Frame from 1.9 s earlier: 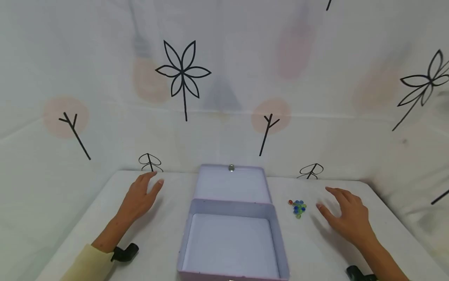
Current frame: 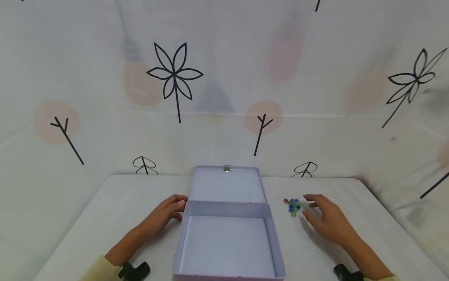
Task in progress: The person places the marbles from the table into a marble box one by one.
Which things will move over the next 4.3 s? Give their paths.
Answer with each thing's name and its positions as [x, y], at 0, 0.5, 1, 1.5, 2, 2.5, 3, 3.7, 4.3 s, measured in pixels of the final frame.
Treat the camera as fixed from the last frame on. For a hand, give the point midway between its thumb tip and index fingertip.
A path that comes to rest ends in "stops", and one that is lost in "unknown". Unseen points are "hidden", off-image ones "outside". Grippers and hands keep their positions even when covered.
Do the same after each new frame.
left hand: [192, 201] [190, 207] [192, 211] stops
right hand: [309, 206] [310, 207] [309, 206] [306, 191] [309, 201] [307, 207] [308, 208] [313, 210] [309, 203]

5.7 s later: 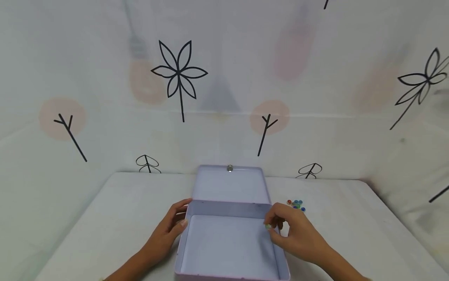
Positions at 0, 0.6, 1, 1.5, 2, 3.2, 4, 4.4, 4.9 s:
yellow-green glass marble: [269, 226] [239, 258] stops
right hand: [276, 230] [279, 223] [292, 210] [303, 202] [314, 202] [312, 207] [310, 211] stops

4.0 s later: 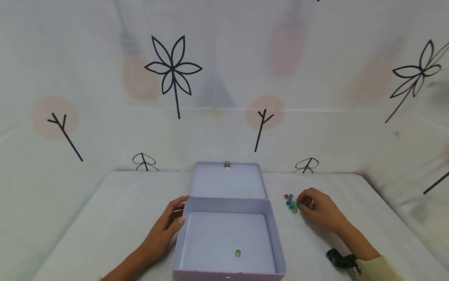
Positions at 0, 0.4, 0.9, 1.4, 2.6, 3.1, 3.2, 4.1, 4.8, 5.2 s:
light blue glass marble: [298, 203] [299, 203] [300, 204] [304, 200] [275, 212] [265, 219] [264, 220] [238, 262] stops
right hand: [307, 205] [306, 205] [307, 206] [311, 202] [283, 214] [275, 223] [274, 223] [278, 220] [286, 210] [291, 207]

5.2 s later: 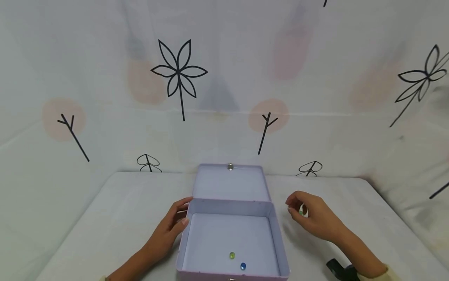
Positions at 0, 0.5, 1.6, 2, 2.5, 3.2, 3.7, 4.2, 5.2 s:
dark blue glass marble: hidden hidden hidden hidden [307, 211] [309, 213] [310, 210] [306, 209] [291, 212]
right hand: [295, 210] [305, 206] [312, 209] [313, 211] [312, 214] [315, 216] [316, 214] [312, 212] [298, 215]

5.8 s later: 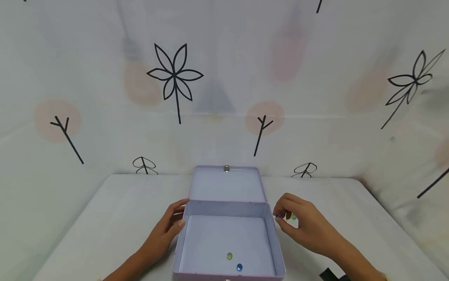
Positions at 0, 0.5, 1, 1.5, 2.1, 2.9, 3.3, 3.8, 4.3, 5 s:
dark blue glass marble: [277, 217] [267, 227] [261, 235] [260, 238] [251, 258] stops
right hand: [284, 220] [274, 231] [265, 240] [264, 243] [270, 235] [285, 215] [292, 208] [300, 204] [301, 205] [301, 209]

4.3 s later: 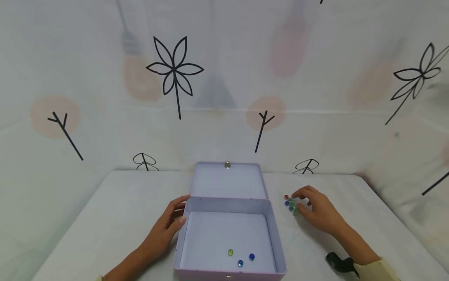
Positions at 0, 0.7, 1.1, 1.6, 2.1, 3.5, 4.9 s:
green glass marble: [296, 210] [296, 210] [296, 210] [296, 209] [298, 210] [296, 212] [271, 226]
right hand: [303, 202] [302, 206] [302, 207] [303, 212] [304, 213] [302, 215] [278, 230]

